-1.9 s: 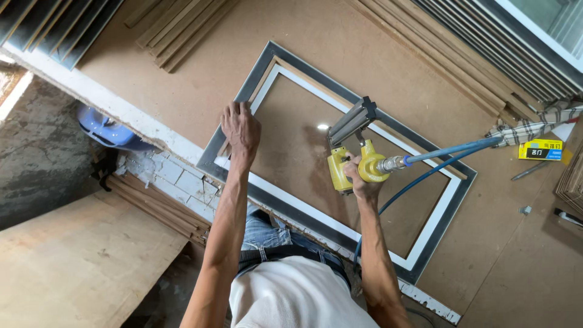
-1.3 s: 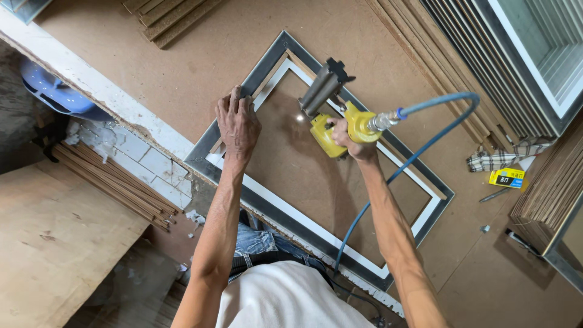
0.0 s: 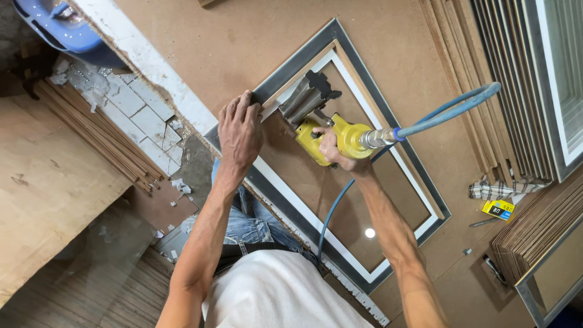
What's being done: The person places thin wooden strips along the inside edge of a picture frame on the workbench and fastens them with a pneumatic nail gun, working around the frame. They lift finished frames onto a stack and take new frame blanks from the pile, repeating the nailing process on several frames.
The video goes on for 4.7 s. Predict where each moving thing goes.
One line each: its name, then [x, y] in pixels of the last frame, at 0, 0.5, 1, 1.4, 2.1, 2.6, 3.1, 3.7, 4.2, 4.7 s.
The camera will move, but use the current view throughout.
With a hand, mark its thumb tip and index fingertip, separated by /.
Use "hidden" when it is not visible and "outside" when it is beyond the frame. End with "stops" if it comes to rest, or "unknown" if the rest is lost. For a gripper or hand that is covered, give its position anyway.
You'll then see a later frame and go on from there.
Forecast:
yellow pneumatic nail gun: [323, 128] [308, 135] [321, 147] [394, 247] [399, 306] [402, 313] [397, 324] outside [394, 326] [396, 323]
gray picture frame with white inner border: [326, 159] [330, 160] [329, 165] [327, 161] [396, 60] [342, 184] [342, 193] stops
long thin wooden strip: hidden hidden hidden hidden [468, 111] [468, 111] [466, 109] [403, 149] [380, 162] [379, 164]
short thin wooden strip: [271, 107] [270, 100] [274, 101] [284, 87] [373, 202] [417, 260] [413, 278] stops
left hand: [257, 115]/[258, 101] [253, 122]/[250, 112] [248, 120]/[247, 111] [263, 88]/[270, 77] [504, 112]/[541, 91] [408, 253]/[413, 257] [459, 111]/[475, 110] [401, 153]/[407, 152] [378, 170]/[387, 171] [389, 193]/[399, 187]
right hand: [326, 148]/[331, 151] [310, 152]/[315, 158] [322, 171]/[328, 171] [391, 255]/[400, 253] [392, 306]/[395, 310] [396, 310]/[403, 317] [395, 327]/outside outside [394, 327]/outside outside

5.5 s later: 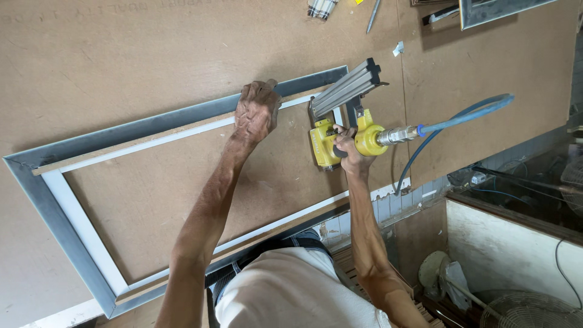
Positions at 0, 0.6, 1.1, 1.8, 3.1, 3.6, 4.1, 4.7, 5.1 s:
yellow pneumatic nail gun: [344, 125] [347, 126] [318, 139] [427, 165] [429, 133] [419, 138] [413, 143] [409, 144] [407, 144]
long thin wooden strip: [187, 128] [186, 130] [195, 123] [190, 106] stops
small strip of nails: hidden hidden hidden [409, 57] [411, 52] [392, 68] [409, 98] [412, 125] [418, 128]
left hand: [277, 104]/[275, 99] [278, 104]/[277, 101] [263, 111]/[264, 95] [395, 126]/[386, 138] [372, 52]/[372, 47] [353, 62]/[355, 57] [371, 93]/[372, 90] [386, 124]/[384, 116] [390, 123]/[389, 120]
right hand: [344, 140]/[347, 139] [347, 140]/[352, 139] [320, 154]/[324, 151] [399, 181]/[411, 178] [413, 149]/[423, 146] [405, 156]/[410, 152] [404, 165]/[406, 161] [399, 181]/[403, 166] [397, 181]/[398, 166]

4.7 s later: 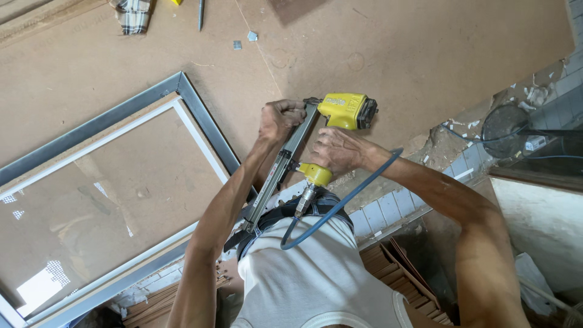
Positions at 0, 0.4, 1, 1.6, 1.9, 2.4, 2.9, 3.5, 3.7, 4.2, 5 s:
small shiny strip of nails: [252, 36] [252, 36] [252, 36] [252, 36] [252, 36] [252, 36] [252, 36] [254, 37] [278, 86] [302, 118] hidden
left hand: [303, 115]/[302, 106] [303, 113]/[302, 110] [303, 103]/[300, 106] [300, 110]/[299, 110] [303, 109]/[300, 109] [298, 117]/[307, 107] [250, 41]/[246, 32] [255, 34]/[252, 36] [278, 83]/[278, 80] [298, 117]/[300, 113] [268, 84]/[275, 88]
right hand: [324, 177]/[322, 160] [324, 177]/[319, 160] [322, 173]/[314, 159] [320, 177]/[312, 159] [312, 170]/[312, 160] stops

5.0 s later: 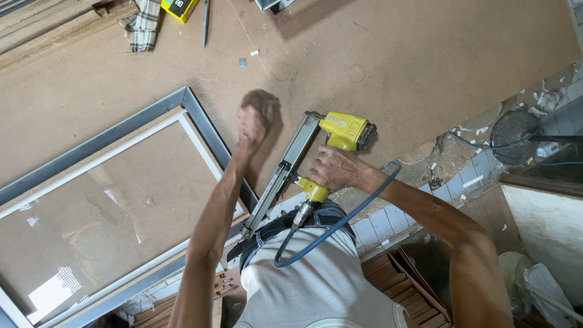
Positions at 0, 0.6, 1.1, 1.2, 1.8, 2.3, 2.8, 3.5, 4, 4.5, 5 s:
small gray strip of nails: [242, 62] [245, 65] [300, 135] [301, 135] hidden hidden hidden hidden hidden hidden hidden
tiny strip of nails: [254, 53] [254, 53] [254, 53] [254, 53] [254, 53] [255, 55] [265, 82] [299, 137] [300, 137] hidden hidden
left hand: [270, 97]/[277, 101] [250, 68]/[246, 71] [300, 131]/[297, 132] [303, 132]/[299, 133] [299, 123]/[300, 125] [256, 52]/[257, 51] [263, 85]/[264, 77] [297, 136]/[295, 135] [298, 138]/[300, 136] [295, 149]/[297, 140] [298, 146]/[300, 134]

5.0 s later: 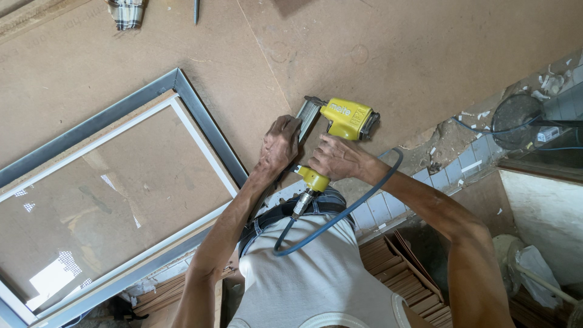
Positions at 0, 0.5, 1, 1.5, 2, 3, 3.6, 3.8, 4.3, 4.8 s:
left hand: [297, 132]/[298, 120] [299, 135]/[301, 117] [301, 137]/[300, 117] [299, 135]/[299, 111] [240, 207]/[242, 199] [231, 181]/[245, 184] [245, 163]/[257, 169] [249, 157]/[259, 163] [255, 141]/[267, 146] [238, 129]/[257, 110]

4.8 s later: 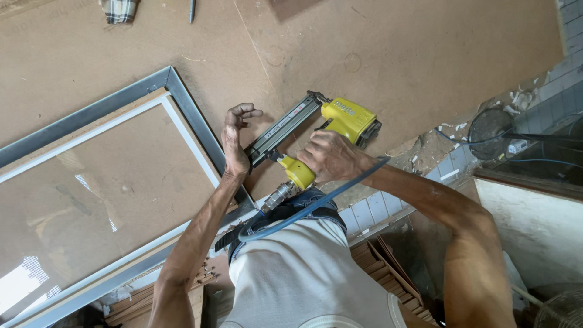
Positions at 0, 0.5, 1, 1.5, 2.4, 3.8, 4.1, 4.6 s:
yellow pneumatic nail gun: [319, 135] [308, 128] [313, 136] [272, 177] [212, 128] [138, 158] [138, 158] [130, 167]
gray picture frame with white inner border: [89, 200] [89, 200] [108, 195] [103, 203] [104, 213] [113, 213] [119, 215] [114, 211]
long thin wooden strip: [75, 133] [75, 133] [58, 140] [63, 143] [73, 159] [69, 155] [74, 155] [68, 151]
short thin wooden strip: [200, 141] [200, 141] [209, 143] [181, 159] [180, 151] stops
left hand: [232, 130]/[250, 112] [183, 136]/[175, 127] [4, 164]/outside [58, 153]/[43, 140] [157, 116]/[154, 109] [87, 147]/[85, 139] [95, 141]/[93, 136] [84, 145]/[80, 137]
right hand: [303, 174]/[306, 158] [312, 142]/[314, 125] [333, 165]/[330, 158] [284, 206]/[287, 204] [216, 147]/[217, 146] [144, 178]/[146, 183] [148, 177]/[147, 177] [139, 188]/[135, 184]

